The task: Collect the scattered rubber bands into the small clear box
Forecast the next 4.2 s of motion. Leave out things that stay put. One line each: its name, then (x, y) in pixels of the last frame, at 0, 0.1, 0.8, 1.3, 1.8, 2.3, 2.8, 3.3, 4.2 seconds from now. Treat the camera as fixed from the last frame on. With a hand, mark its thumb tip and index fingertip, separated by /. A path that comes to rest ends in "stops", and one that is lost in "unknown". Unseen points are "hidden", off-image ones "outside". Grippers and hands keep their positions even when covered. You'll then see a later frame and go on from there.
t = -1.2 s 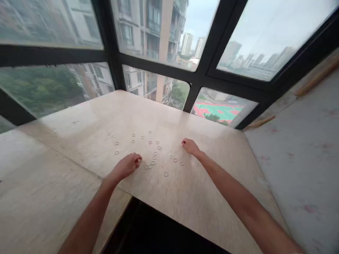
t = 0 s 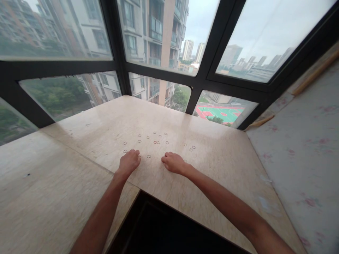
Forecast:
left hand: (139, 156)/(139, 155) (140, 155)/(140, 153) (196, 183)/(197, 183) (206, 192)/(209, 190) (199, 193)/(207, 196) (197, 198)/(198, 202) (198, 199)/(198, 202) (199, 199)/(198, 202) (199, 203)/(198, 206)
right hand: (165, 163)/(164, 164) (175, 159)/(174, 160) (242, 220)/(233, 214) (251, 219)/(237, 212) (259, 214)/(256, 235) (250, 215)/(251, 237) (244, 214)/(248, 235) (242, 213)/(248, 234) (239, 214)/(241, 232)

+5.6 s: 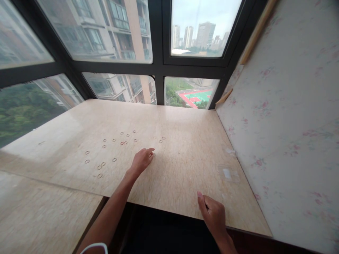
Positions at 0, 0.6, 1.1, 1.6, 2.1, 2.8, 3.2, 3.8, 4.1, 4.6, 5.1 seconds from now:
green rubber band: (154, 154) (154, 152) (166, 153) (202, 162) (223, 164) (225, 172) stops
left hand: (152, 155)/(154, 150) (153, 154)/(155, 152) (165, 151)/(162, 149) (202, 161)/(197, 156) (224, 164)/(223, 162) (222, 178)/(223, 161) (206, 172)/(205, 159) (170, 171)/(173, 169) (174, 177)/(178, 175) (176, 176)/(176, 179) (177, 174)/(176, 177)
right hand: (199, 196)/(203, 211) (200, 196)/(204, 212) (200, 195)/(204, 212) (201, 195)/(204, 211) (202, 196)/(204, 212) (202, 196)/(204, 212) (202, 197)/(205, 214) (175, 157)/(176, 161) (147, 153)/(148, 151) (144, 152)/(146, 155) (142, 146)/(143, 149)

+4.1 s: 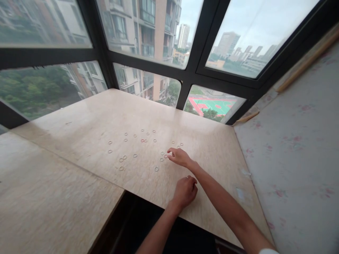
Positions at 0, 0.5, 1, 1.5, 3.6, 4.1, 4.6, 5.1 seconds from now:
green rubber band: (163, 153) (161, 154) (166, 148) (202, 165) hidden hidden hidden hidden
left hand: (193, 186)/(196, 184) (195, 185)/(195, 188) (195, 183)/(194, 186) (195, 180)/(197, 180) (194, 183)/(198, 184) (164, 162)/(165, 159) (161, 160)/(166, 157) (159, 157)/(162, 153)
right hand: (168, 156)/(168, 153) (164, 154)/(165, 157) (167, 149)/(166, 151) (204, 165)/(203, 167) unknown

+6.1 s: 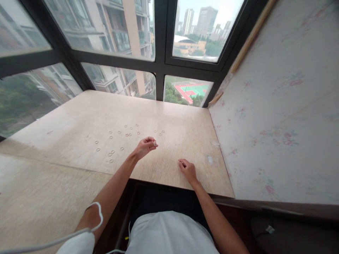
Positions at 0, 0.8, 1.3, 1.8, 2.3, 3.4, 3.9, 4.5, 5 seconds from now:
green rubber band: (157, 145) (197, 150) (212, 149) (213, 156) hidden hidden hidden hidden hidden
dark green rubber band: (122, 149) (122, 149) (122, 149) (122, 149) (122, 149) (122, 149) (122, 149) (124, 151) (132, 149)
left hand: (156, 143)/(154, 141) (196, 151)/(193, 147) (210, 150)/(211, 149) (206, 150)/(207, 147) (164, 158)/(168, 157) (159, 163)/(163, 162) (159, 163)/(163, 162) (159, 165)/(160, 167) (159, 165)/(163, 164)
right hand: (181, 162)/(178, 161) (182, 163)/(178, 162) (182, 164)/(178, 163) (183, 163)/(181, 167) (183, 160)/(178, 160) (138, 148)/(135, 146) (141, 148)/(138, 147) (124, 152)/(123, 152) (131, 150)/(133, 150)

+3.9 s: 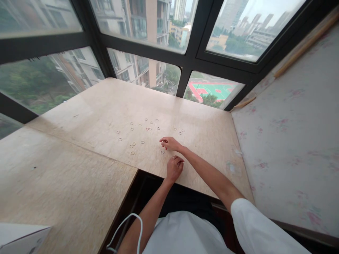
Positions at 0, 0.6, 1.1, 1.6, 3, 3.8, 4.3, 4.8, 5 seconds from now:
dark green rubber band: (142, 143) (144, 144) (154, 143) (188, 142) hidden hidden hidden hidden hidden
green rubber band: (163, 152) (163, 152) (163, 152) (163, 152) (163, 152) (162, 153) (167, 150) (192, 148) (206, 151)
left hand: (180, 162)/(184, 162) (179, 164)/(181, 166) (180, 164)/(184, 164) (180, 163)/(185, 163) (173, 157)/(175, 156) (164, 151)/(161, 152) (171, 147)/(169, 150) (197, 147)/(196, 150) (213, 149)/(209, 150)
right hand: (163, 143)/(159, 142) (145, 145)/(144, 145) (154, 144)/(156, 145) (190, 144)/(188, 144) (222, 174)/(217, 172) (204, 172)/(200, 171) stops

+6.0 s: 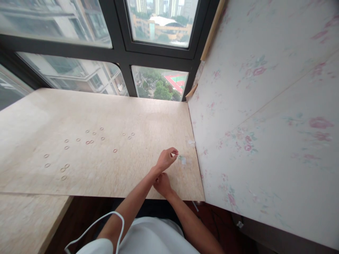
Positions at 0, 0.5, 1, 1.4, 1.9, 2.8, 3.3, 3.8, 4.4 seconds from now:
green rubber band: (129, 138) (129, 138) (129, 138) (129, 138) (134, 140) (156, 154) (183, 162) hidden hidden
left hand: (177, 156)/(179, 155) (140, 160)/(141, 160) (122, 172)/(124, 171) (120, 175)/(124, 173) (119, 176)/(122, 174) (121, 175)/(124, 173) (122, 174)/(125, 173) (122, 175)/(125, 173) (105, 163)/(107, 162)
right hand: (154, 178)/(152, 182) (151, 176)/(148, 175) (141, 161)/(139, 159) (128, 142)/(129, 140) (131, 144)/(134, 140) (152, 154)/(156, 154) (183, 157)/(184, 158) (167, 166)/(168, 164) (157, 173)/(158, 171)

